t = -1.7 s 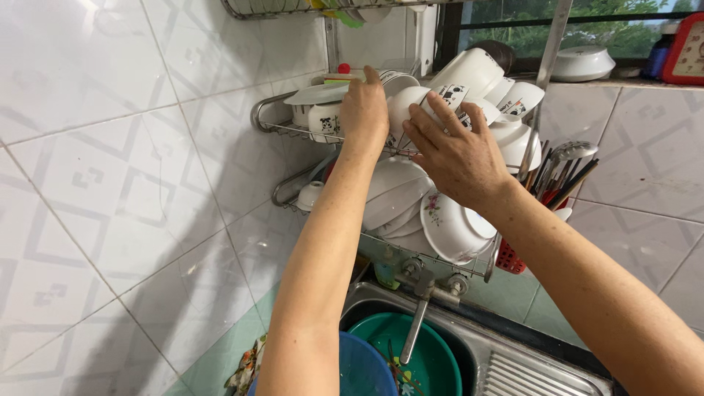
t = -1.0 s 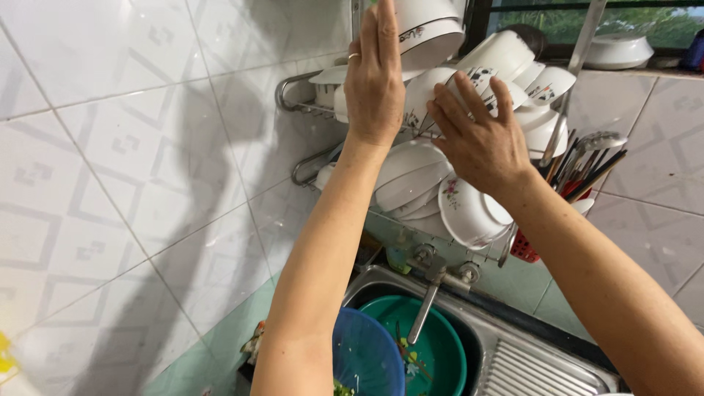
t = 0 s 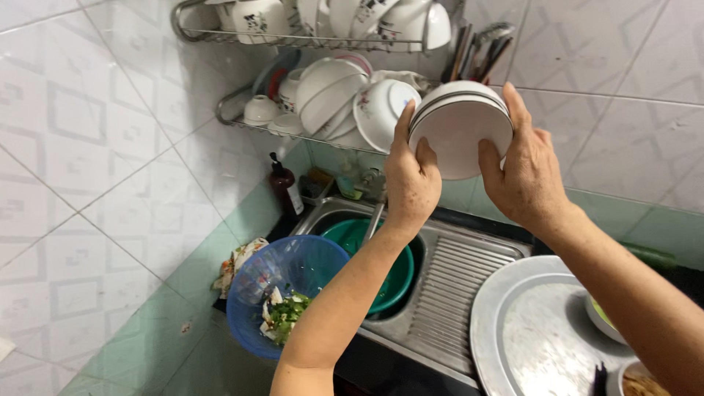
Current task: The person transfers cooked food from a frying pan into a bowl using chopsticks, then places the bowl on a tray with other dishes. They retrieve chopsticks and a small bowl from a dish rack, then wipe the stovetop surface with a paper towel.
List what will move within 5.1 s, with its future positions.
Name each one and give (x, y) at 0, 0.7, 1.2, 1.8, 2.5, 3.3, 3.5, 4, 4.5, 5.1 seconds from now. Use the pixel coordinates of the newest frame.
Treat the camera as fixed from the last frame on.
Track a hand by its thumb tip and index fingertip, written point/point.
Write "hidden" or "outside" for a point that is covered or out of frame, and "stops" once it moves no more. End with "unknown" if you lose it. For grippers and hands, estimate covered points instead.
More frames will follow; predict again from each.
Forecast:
stack of small white bowls: (460, 129) (548, 278) (551, 316) (561, 321) (570, 330) (557, 330) stops
left hand: (423, 138)/(409, 101) (527, 288)/(523, 274) (538, 322)/(535, 309) (548, 320)/(540, 304) (576, 354)/(548, 301) (507, 276)/(486, 219) (476, 246)/(449, 194) (460, 218)/(431, 170) (461, 212)/(434, 167) (499, 171)/(466, 132)
right hand: (486, 145)/(509, 89) (584, 280)/(589, 273) (583, 318)/(585, 326) (588, 327)/(596, 326) (591, 335)/(597, 320) (501, 205)/(506, 181) (457, 162)/(460, 137) (437, 101)/(461, 93) (464, 51)/(470, 59) (514, 95)/(521, 101)

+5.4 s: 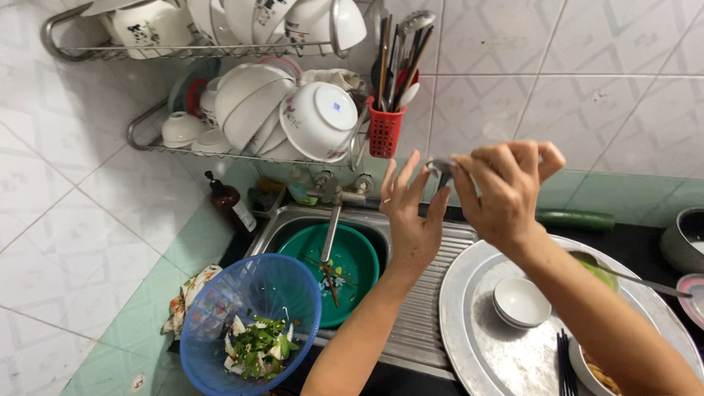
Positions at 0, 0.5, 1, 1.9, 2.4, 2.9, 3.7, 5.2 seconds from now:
metal spoon: (440, 174) (478, 235) (553, 282) (658, 343) (677, 355) (657, 350) (644, 351) (644, 351)
left hand: (446, 192)/(431, 167) (490, 247)/(485, 242) (558, 280)/(555, 282) (641, 353)/(640, 343) outside/(675, 386) outside/(668, 393) outside outside
right hand: (453, 166)/(458, 161) (505, 243)/(507, 234) (562, 316)/(589, 291) outside outside outside outside outside

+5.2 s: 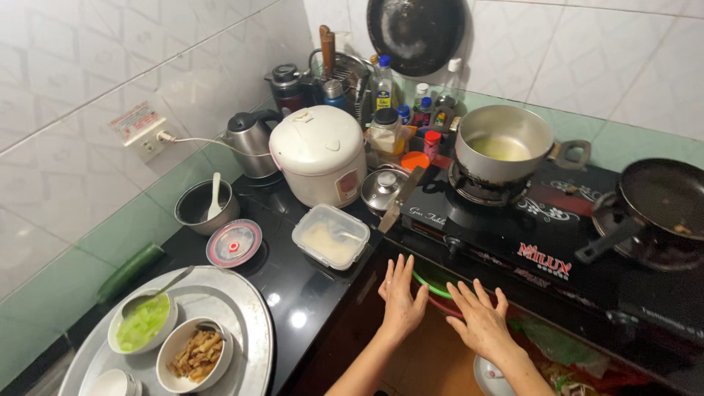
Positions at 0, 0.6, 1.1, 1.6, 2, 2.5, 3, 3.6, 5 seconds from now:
small black frying pan: (663, 200) (663, 200) (663, 200) outside outside (692, 207) hidden hidden hidden
left hand: (425, 287)/(409, 257) (439, 223)/(435, 199) (527, 219)/(528, 198) (648, 238)/(647, 217) outside (696, 292)/(689, 265) (591, 273)/(572, 239) (441, 309)/(410, 285) outside
right hand: (450, 321)/(449, 284) (469, 254)/(477, 229) (576, 224)/(644, 217) (633, 253)/(677, 235) outside outside (640, 265)/(671, 230) (466, 304)/(463, 264) outside

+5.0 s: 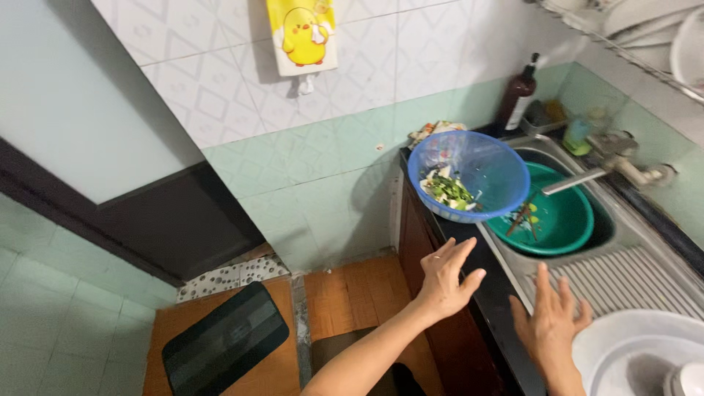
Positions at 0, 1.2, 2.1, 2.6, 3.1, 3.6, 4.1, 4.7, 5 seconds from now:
white paper towels: (307, 85) (307, 85) (304, 91) (315, 103) (314, 141) (301, 136) (308, 131) (312, 150) (304, 143)
left hand: (482, 274)/(472, 241) (397, 147)/(365, 126) (294, 84)/(268, 81) (296, 91)/(280, 91) (309, 124)/(311, 123) (292, 121)/(295, 116) (297, 120)/(298, 116) (308, 140)/(296, 129) (299, 134)/(300, 129)
right hand: (513, 301)/(544, 268) (413, 175)/(422, 134) (313, 87)/(314, 77) (319, 109)/(320, 110) (325, 150)/(323, 139) (304, 84)/(304, 78) (319, 124)/(313, 121) (318, 102)/(319, 92) (312, 94)/(316, 94)

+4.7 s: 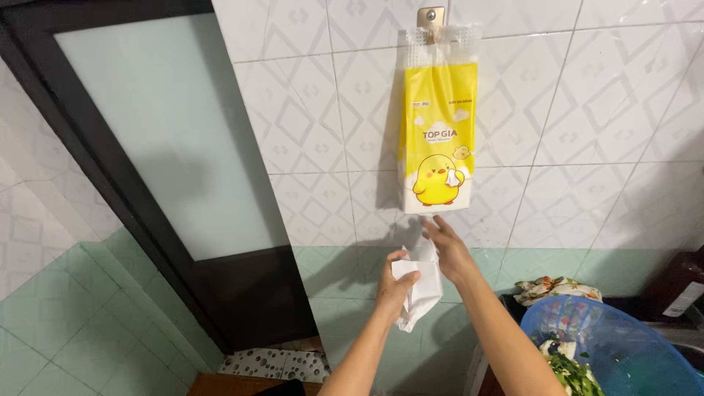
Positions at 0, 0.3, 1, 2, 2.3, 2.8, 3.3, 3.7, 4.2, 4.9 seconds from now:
white paper towels: (419, 286) (411, 275) (447, 261) outside outside outside hidden hidden hidden hidden
left hand: (418, 275)/(406, 257) (409, 265)/(409, 257) (439, 261)/(441, 252) outside outside outside outside unknown
right hand: (434, 233)/(435, 220) (426, 219)/(429, 218) (459, 284)/(459, 273) outside outside outside unknown

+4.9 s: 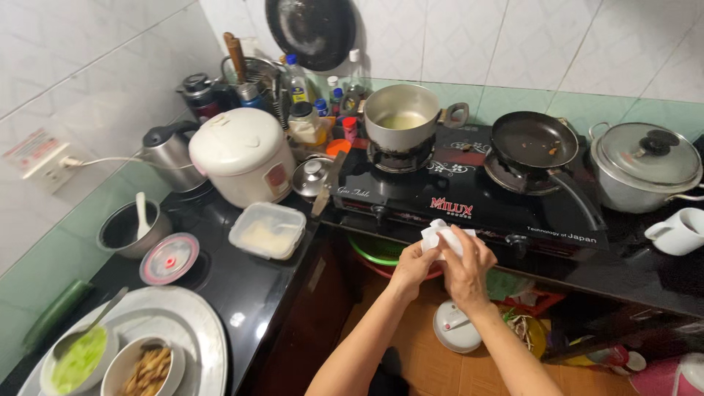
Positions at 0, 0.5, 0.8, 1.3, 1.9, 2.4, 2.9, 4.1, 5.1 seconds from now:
white paper towels: (444, 238) (537, 199) (519, 188) (446, 154) (448, 180) (379, 153) (385, 164) (360, 140) (365, 138)
open aluminium two-handled pot: (401, 117) (401, 117) (401, 117) (401, 117) (401, 117) (401, 117) (401, 117) (418, 118) (422, 122)
left hand: (437, 250)/(445, 244) (431, 182)/(436, 177) (445, 169)/(448, 162) (438, 170)/(438, 163) (428, 170)/(424, 158) (377, 152)/(375, 145) (397, 179)/(382, 161) (363, 149)/(364, 141) (368, 145)/(367, 144)
right hand: (442, 256)/(440, 239) (537, 208)/(542, 201) (509, 196)/(519, 193) (447, 168)/(445, 156) (463, 178)/(452, 176) (415, 145)/(413, 144) (445, 117)/(452, 113) (455, 114)/(450, 122) (456, 116)/(450, 126)

